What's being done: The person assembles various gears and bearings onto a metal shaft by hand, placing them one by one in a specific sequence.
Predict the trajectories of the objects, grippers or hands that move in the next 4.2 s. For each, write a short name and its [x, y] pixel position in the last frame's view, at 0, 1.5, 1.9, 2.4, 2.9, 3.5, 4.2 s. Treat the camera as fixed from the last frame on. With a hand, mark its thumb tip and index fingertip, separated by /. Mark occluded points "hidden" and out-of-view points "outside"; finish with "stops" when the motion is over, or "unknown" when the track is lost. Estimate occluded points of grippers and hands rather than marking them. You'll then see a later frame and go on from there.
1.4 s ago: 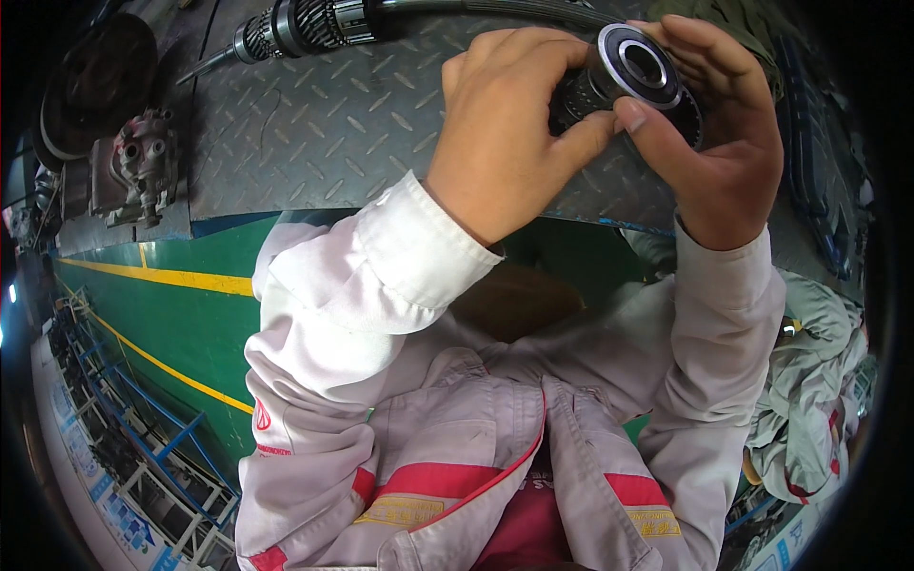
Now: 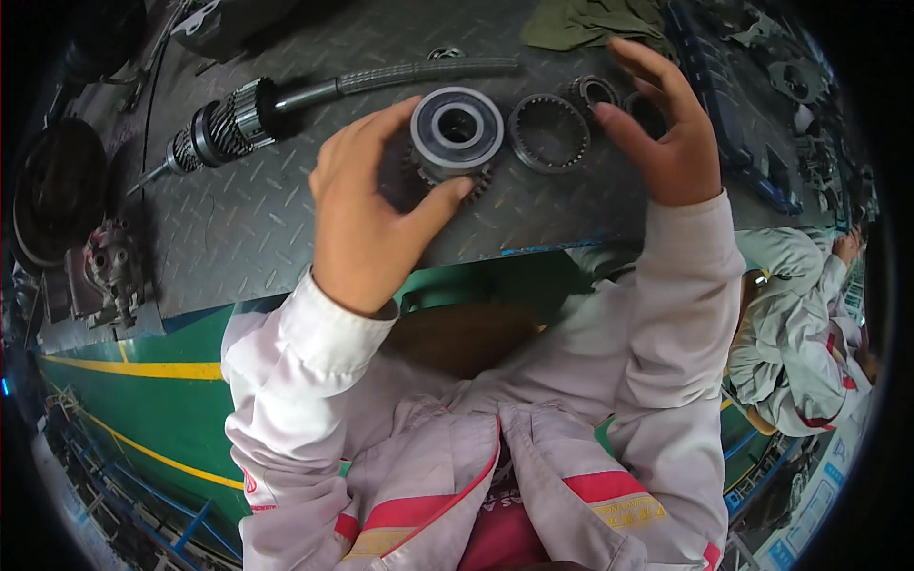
brass synchronizer ring: [647, 114] [491, 109] [473, 122] [469, 127] [469, 127] [469, 127] hidden
steel gear with cone collar: [593, 97] [593, 97] [593, 97] [593, 97] [604, 103] [608, 67] [498, 107]
left hand: [454, 187]/[416, 112] [420, 212]/[403, 148] [416, 220]/[402, 153] [412, 220]/[396, 154] [411, 215]/[396, 154] [422, 217]/[413, 156] [429, 231]/[421, 169]
right hand: [603, 120]/[618, 55] [518, 184]/[472, 16] [501, 205]/[448, 48] [524, 188]/[480, 34] [607, 136]/[594, 68] [616, 109]/[616, 33] [549, 161]/[502, 39]

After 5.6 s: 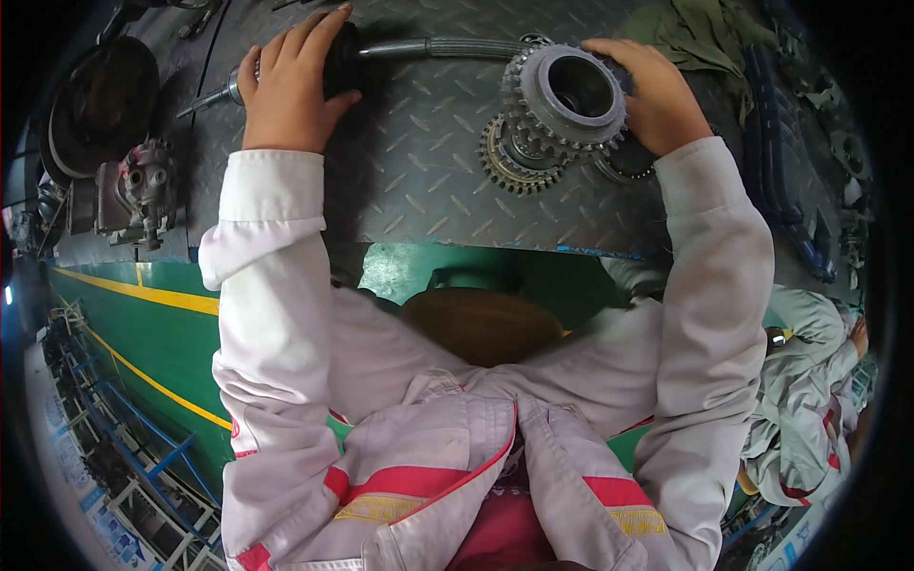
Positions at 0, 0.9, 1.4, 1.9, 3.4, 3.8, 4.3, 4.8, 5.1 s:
large dark synchronizer hub: [340, 60] [494, 43] [499, 41] [556, 49] [772, 136] [640, 93] [604, 93] [597, 89] [662, 96]
left hand: [340, 91]/[351, 10] [483, 60]/outside [497, 78]/outside [478, 70]/outside [464, 59]/[464, 8] [576, 201]/[539, 39] [570, 196]/[535, 51] [565, 193]/[528, 40] [545, 192]/[507, 24]
right hand: [594, 81]/[592, 44] [571, 73]/[556, 10] [511, 73]/outside [546, 84]/outside [803, 252]/[780, 29] [648, 168]/outside [623, 164]/outside [594, 188]/outside unknown

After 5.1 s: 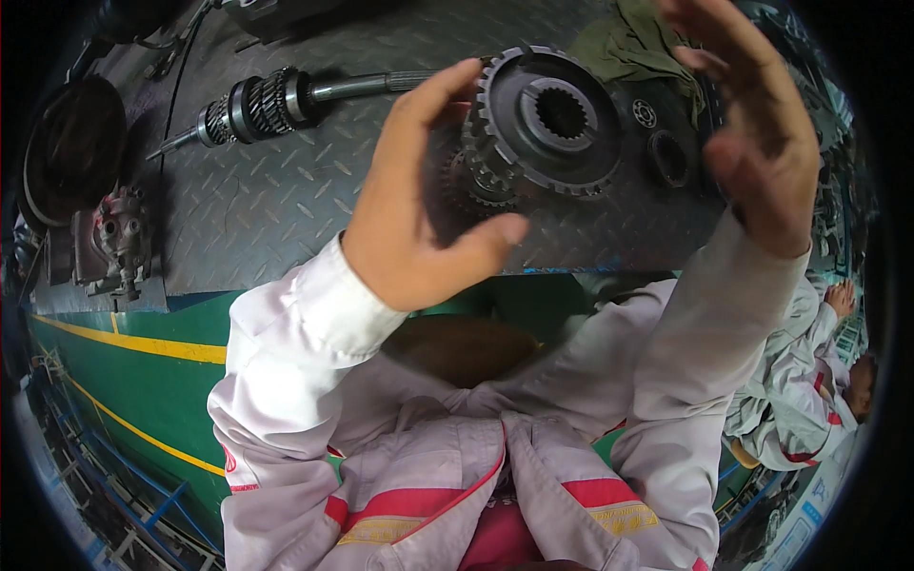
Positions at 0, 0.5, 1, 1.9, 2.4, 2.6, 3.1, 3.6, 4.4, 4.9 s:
long splined shaft with gears: [328, 90] [328, 90] [328, 90] [334, 85] [354, 78] [345, 82] [331, 85] [337, 91] [324, 80] [324, 80]
large dark synchronizer hub: [550, 120] [550, 120] [550, 120] [550, 120] [550, 120] [550, 120] [550, 120] [550, 120] [550, 120] [572, 157]
open ball bearing: [644, 113] [634, 109] [681, 67] [627, 107] [627, 107] [627, 107] [627, 107] [627, 107] [627, 107] hidden
brass synchronizer ring: [481, 72] [481, 72] [481, 72] [481, 72] [483, 78] [498, 71] [648, 65] [737, 58] [712, 37] [614, 81]
left hand: [504, 224]/[458, 64] [353, 161]/[334, 54] [425, 194]/[402, 70] [405, 99]/[412, 49] [423, 84]/[431, 62] [418, 90]/[430, 61] [410, 80]/[419, 53] [416, 94]/[422, 65] [421, 85]/[420, 38] [539, 191]/[541, 122]
right hand: [670, 150]/outside [621, 119]/[632, 93] [693, 105]/[676, 25] [670, 61]/[651, 15] [514, 106]/[499, 42] [511, 106]/[500, 49] [646, 81]/[649, 34] [801, 103]/outside [755, 59]/outside [646, 72]/[602, 44]

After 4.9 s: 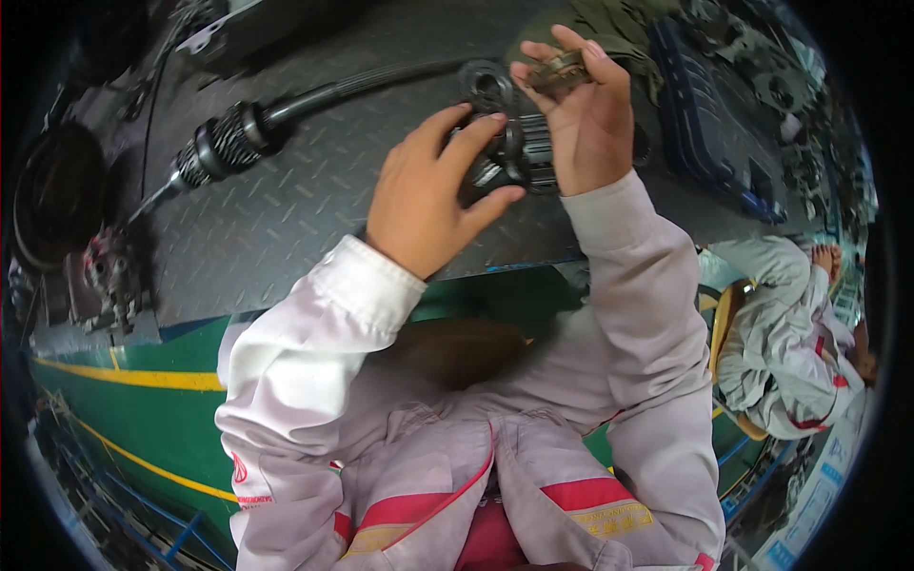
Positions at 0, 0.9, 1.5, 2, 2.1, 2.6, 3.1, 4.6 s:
large dark synchronizer hub: [531, 151] hidden hidden hidden hidden hidden [597, 148] [597, 148]
brass synchronizer ring: [558, 70] [577, 77] [558, 75] [561, 77] [562, 77] [562, 74] hidden [589, 94]
small dark synchronizer hub: [448, 170] [463, 162] [458, 157] [454, 153] [450, 153] [439, 155] [424, 154] [431, 130]
left hand: [502, 189]/[496, 121] [461, 167]/[459, 113] [454, 170]/[443, 111] [446, 176]/[427, 109] [443, 179]/[421, 111] [410, 191]/[398, 134] [374, 201]/[387, 172] [434, 147]/[423, 94]
right hand: [597, 57]/[553, 35] [559, 50]/[559, 51] [540, 49]/[550, 53] [543, 51]/[551, 55] [549, 52]/[555, 56] [549, 49]/[556, 56] [537, 91]/[573, 39] [532, 175]/[545, 118]

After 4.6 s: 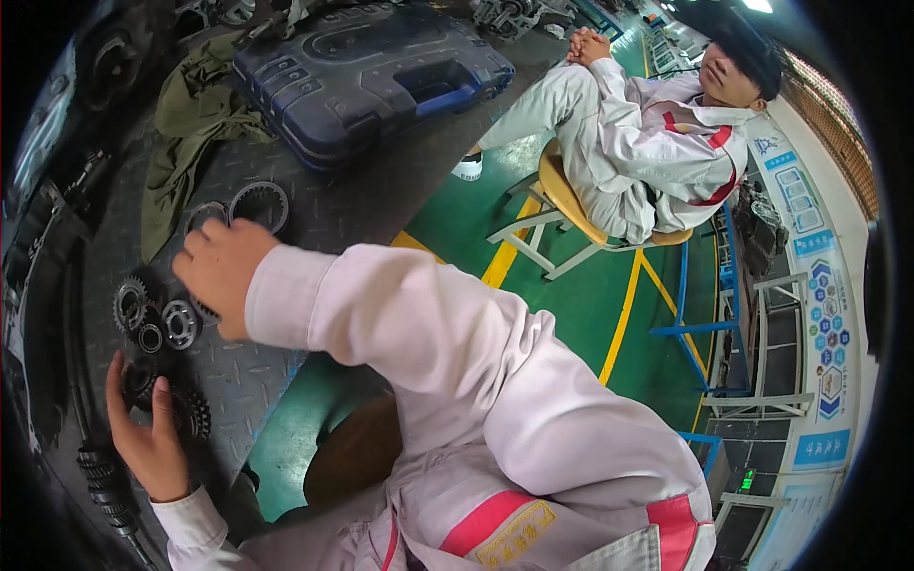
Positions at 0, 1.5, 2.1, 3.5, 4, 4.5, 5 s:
large helical gear: [187, 414] [187, 414] [187, 414] [169, 435] [188, 409] [181, 397] [182, 397]
brass synchronizer ring: hidden [164, 424] [165, 418] [167, 481] stops
small dark synchronizer hub: [140, 383] [123, 431] stops
left hand: [155, 384]/[122, 355] [155, 443]/[112, 419] [195, 419]/[134, 387] [163, 488]/[136, 436] [214, 424]/[133, 402] [205, 431]/[134, 407] [177, 468]/[149, 464]
right hand: [226, 322]/[193, 272] [225, 369]/[218, 365] [214, 376]/[194, 362] [208, 474]/[125, 436] [224, 420]/[141, 411] [230, 372]/[184, 359] [224, 356]/[190, 345]

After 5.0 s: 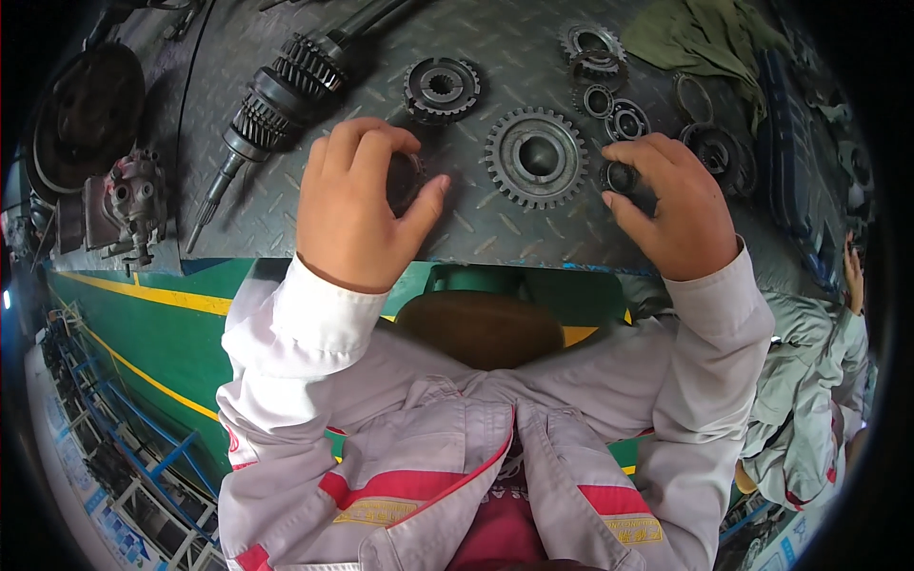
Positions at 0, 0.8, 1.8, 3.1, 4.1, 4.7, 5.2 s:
brass synchronizer ring: [388, 174] [391, 181] [546, 173] [542, 155] stops
needle roller bearing: [620, 176] [552, 156] [650, 131] [556, 143] stops
left hand: [426, 182]/[408, 143] [407, 200]/[393, 137] [546, 207]/[585, 99] [533, 193]/[533, 85] [532, 203]/[538, 102] [531, 209]/[535, 108] [525, 209]/[526, 111]
right hand: [621, 196]/[617, 155] [558, 180]/[545, 130] [651, 158]/[658, 108] [564, 169]/[553, 116] [550, 175]/[554, 133] [572, 177]/[560, 162] [583, 169]/[575, 155]

